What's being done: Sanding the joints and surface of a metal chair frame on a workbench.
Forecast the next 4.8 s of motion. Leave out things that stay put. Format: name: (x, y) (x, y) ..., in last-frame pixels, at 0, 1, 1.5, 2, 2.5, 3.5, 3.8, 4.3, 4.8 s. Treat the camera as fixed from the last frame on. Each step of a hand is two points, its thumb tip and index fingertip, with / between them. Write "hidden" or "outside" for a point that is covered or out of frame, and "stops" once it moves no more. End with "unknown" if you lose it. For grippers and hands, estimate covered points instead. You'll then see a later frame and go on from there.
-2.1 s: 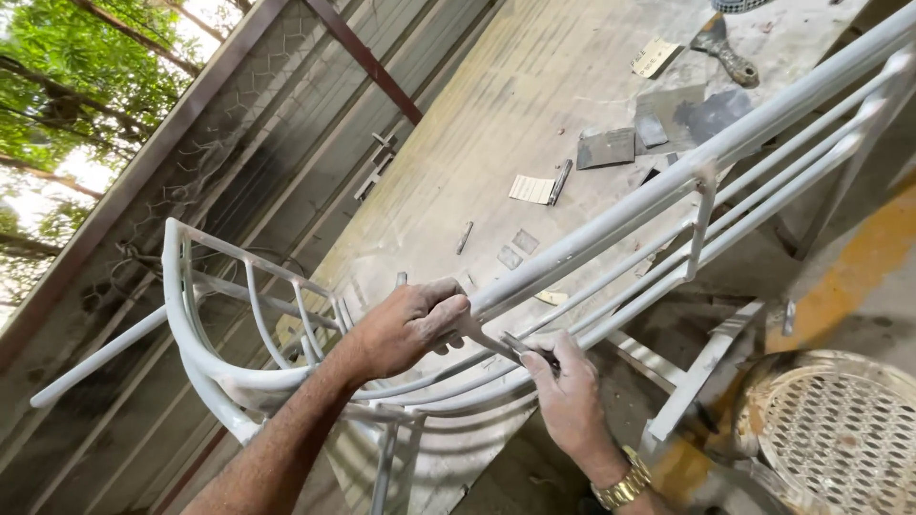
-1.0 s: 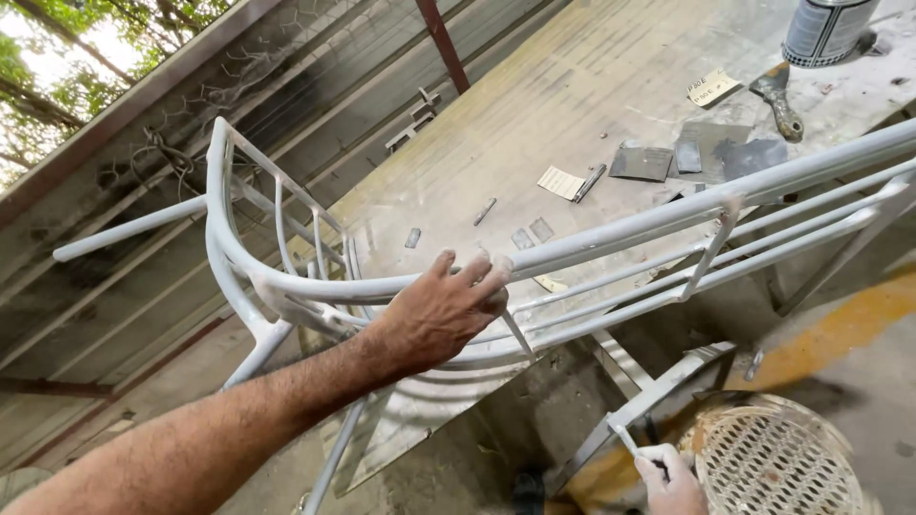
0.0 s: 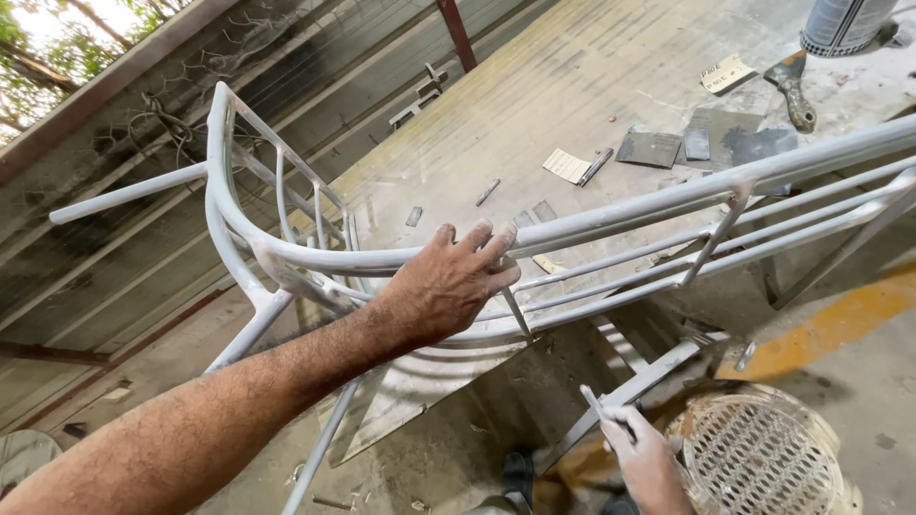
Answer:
grey tubular metal chair frame: (415, 293) (445, 284) stops
thin metal file: (597, 406) (533, 311) (526, 310) (539, 315) (525, 309) (531, 318) (516, 296) (522, 298) (525, 310)
left hand: (487, 293)/(507, 264) (484, 278)/(449, 256) (490, 278)/(458, 255) (481, 280)/(451, 256) (484, 277)/(451, 258) (486, 281)/(453, 259) (487, 282)/(454, 259) (485, 281)/(450, 262) (484, 280)/(443, 261)
right hand: (607, 422)/(605, 415) (544, 326)/(543, 321) (536, 314)/(536, 314) (544, 325)/(546, 319) (537, 319)/(533, 316) (544, 333)/(550, 338) (531, 311)/(540, 316) (533, 320)/(537, 322) (536, 327)/(542, 331)

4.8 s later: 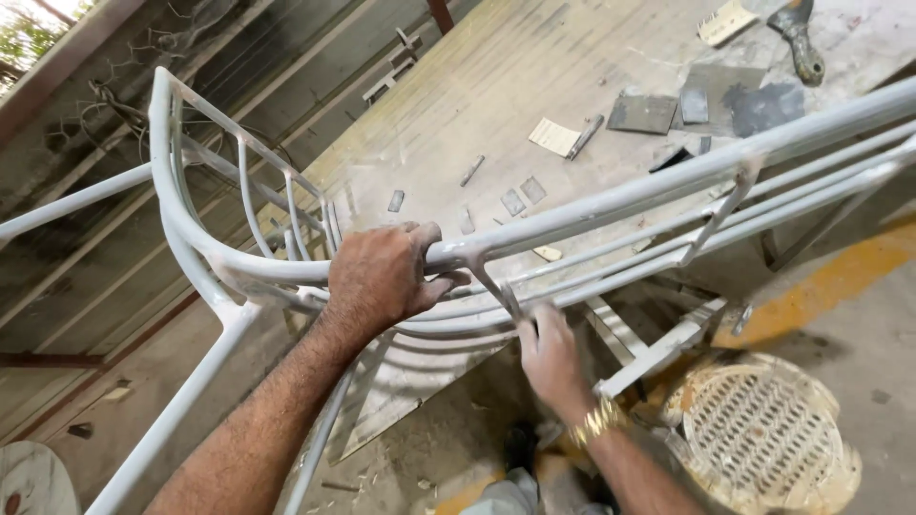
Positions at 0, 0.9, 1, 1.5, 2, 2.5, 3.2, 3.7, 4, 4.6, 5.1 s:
grey tubular metal chair frame: (415, 293) (399, 310) (402, 313) (356, 290) (402, 245) (419, 218) (421, 204) (454, 222) (424, 207) (423, 219) (372, 190)
thin metal file: (512, 303) (616, 396) (585, 370) (533, 328) (536, 309) (525, 293) (510, 291) (539, 329) (532, 293) (523, 312) (466, 251)
left hand: (464, 283)/(417, 263) (412, 266)/(416, 266) (420, 264)/(423, 268) (429, 233)/(429, 222) (455, 161)/(462, 151) (491, 135)/(498, 123) (477, 91)/(490, 65) (416, 57)/(427, 47) (384, 48)/(390, 25) (307, 204)/(286, 204) (293, 185)/(297, 213)
right hand: (524, 321)/(532, 325) (627, 424)/(625, 419) (594, 391)/(588, 377) (539, 345)/(533, 339) (538, 330)/(532, 329) (527, 309)/(515, 304) (511, 301)/(500, 301) (550, 321)/(539, 317) (530, 308)/(527, 303) (529, 319)/(525, 307) (478, 271)/(467, 265)

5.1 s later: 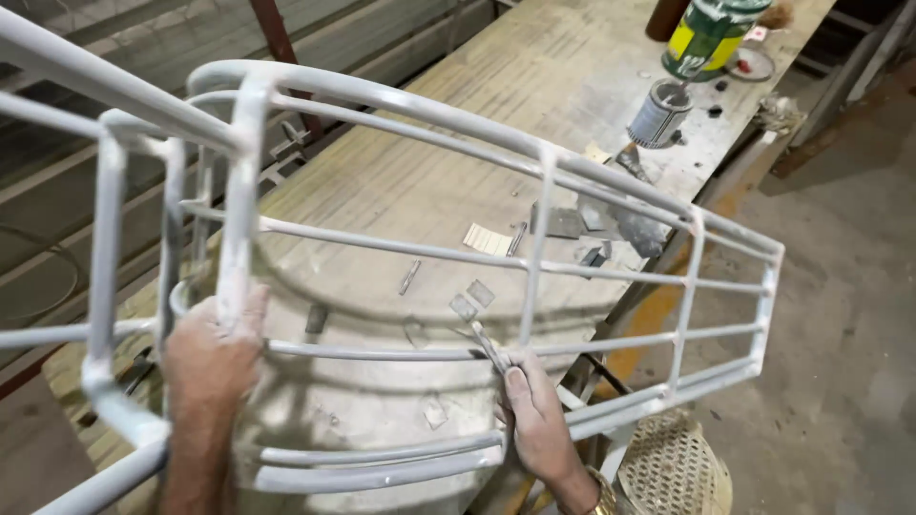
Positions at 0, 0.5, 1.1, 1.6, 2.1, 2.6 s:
grey tubular metal chair frame: (379, 293) (291, 261) (293, 288) (311, 277) (296, 283) (289, 282)
thin metal file: (492, 351) (416, 283) (403, 264) (418, 246) (449, 236) (565, 360)
left hand: (266, 291)/(258, 325) (166, 267)/(138, 305) (179, 325)/(156, 366) (214, 330)/(200, 343) (210, 328)/(189, 345) (422, 372)/(364, 338)
right hand: (512, 369)/(493, 364) (448, 289)/(436, 301) (428, 265)/(427, 280) (429, 252)/(437, 266) (472, 246)/(462, 262) (580, 369)/(569, 371)

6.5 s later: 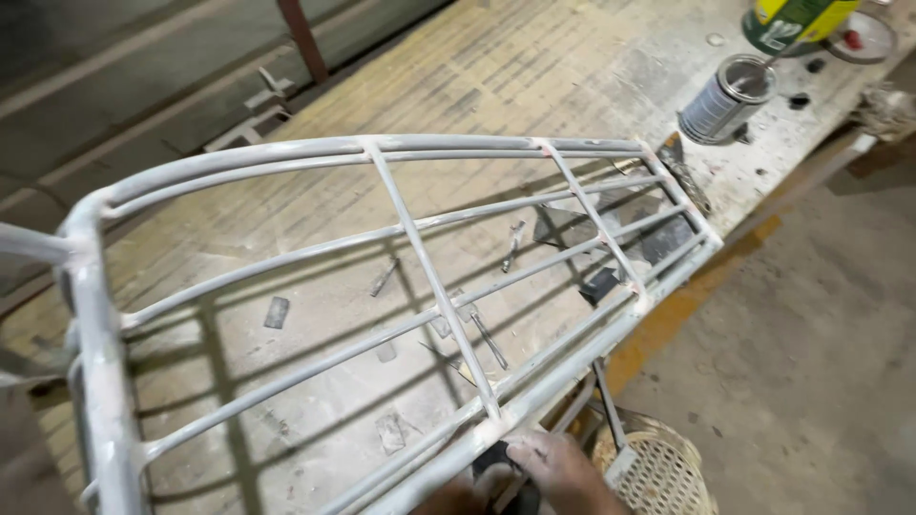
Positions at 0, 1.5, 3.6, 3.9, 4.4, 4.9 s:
black sandpaper sheet: (498, 469) (451, 314) stops
small folded sandpaper piece: hidden (591, 476) (397, 222) (418, 217) (432, 218) (445, 226)
left hand: outside/(495, 487) (595, 513)/(590, 513) (479, 470)/(467, 468) (470, 477)/(454, 473) (479, 468)/(462, 468) (478, 460)/(462, 456)
right hand: (517, 438)/(508, 445) (604, 456)/(595, 451) (395, 219)/(416, 222) (413, 213)/(439, 224) (421, 221)/(449, 226) (421, 221)/(443, 223)

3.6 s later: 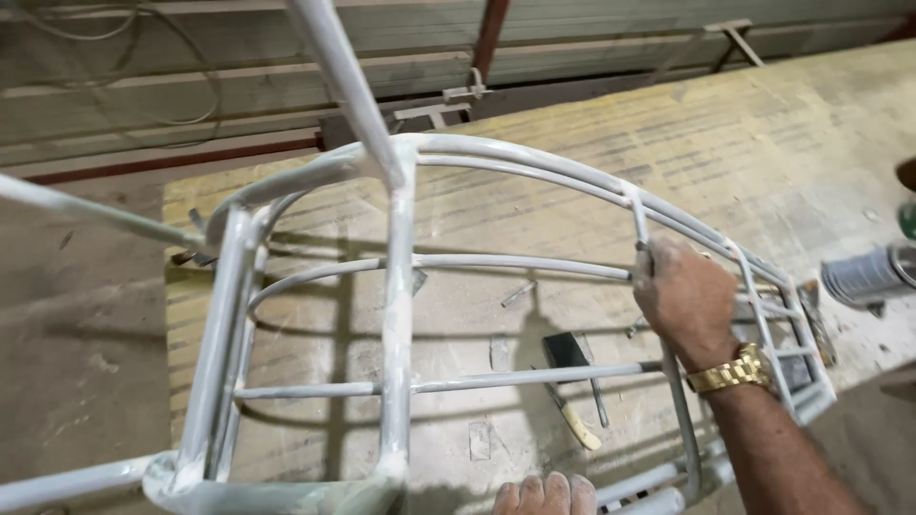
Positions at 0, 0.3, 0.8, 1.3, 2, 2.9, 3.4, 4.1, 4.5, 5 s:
small folded sandpaper piece: (643, 260) (653, 265) (672, 274) (678, 285) (670, 282) (682, 318) (653, 271) (675, 269) (655, 256) (648, 245)
right hand: (647, 258)/(657, 269) (655, 260)/(666, 280) (665, 271)/(678, 287) (663, 271)/(671, 281) (658, 276)/(674, 290) (679, 297)/(688, 304) (660, 268)/(664, 275) (674, 263)/(681, 278) (653, 255)/(672, 273) (653, 250)/(669, 265)

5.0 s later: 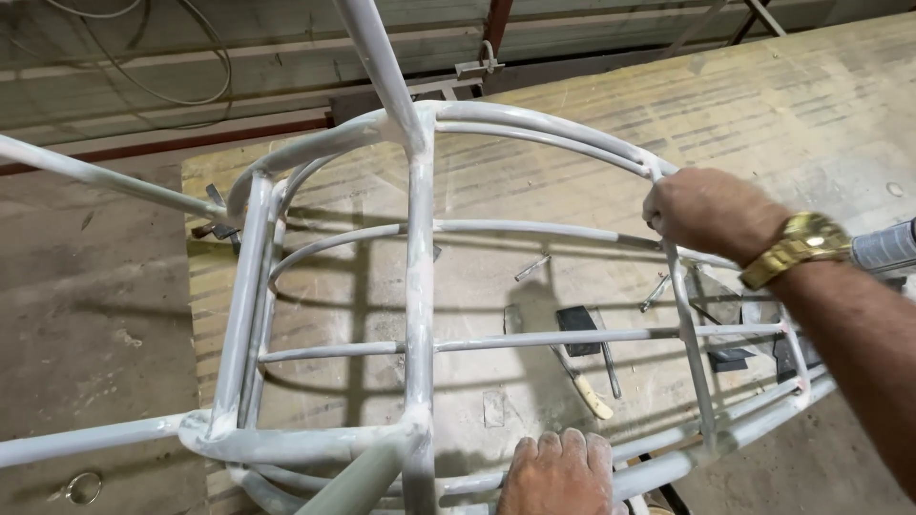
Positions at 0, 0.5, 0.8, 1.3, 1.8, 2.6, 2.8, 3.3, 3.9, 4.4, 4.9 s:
small folded sandpaper piece: (653, 217) (693, 253) (672, 247) (674, 250) (669, 240) (668, 242) (694, 292) (662, 256) (692, 275) (664, 266) (663, 260)
right hand: (658, 222)/(675, 236) (704, 265)/(713, 275) (676, 252)/(691, 267) (665, 248)/(684, 257) (669, 250)/(686, 260) (665, 254)/(684, 267) (691, 310)/(704, 322) (668, 261)/(682, 271) (701, 287)/(691, 301) (677, 271)/(664, 277) (691, 257)/(671, 262)

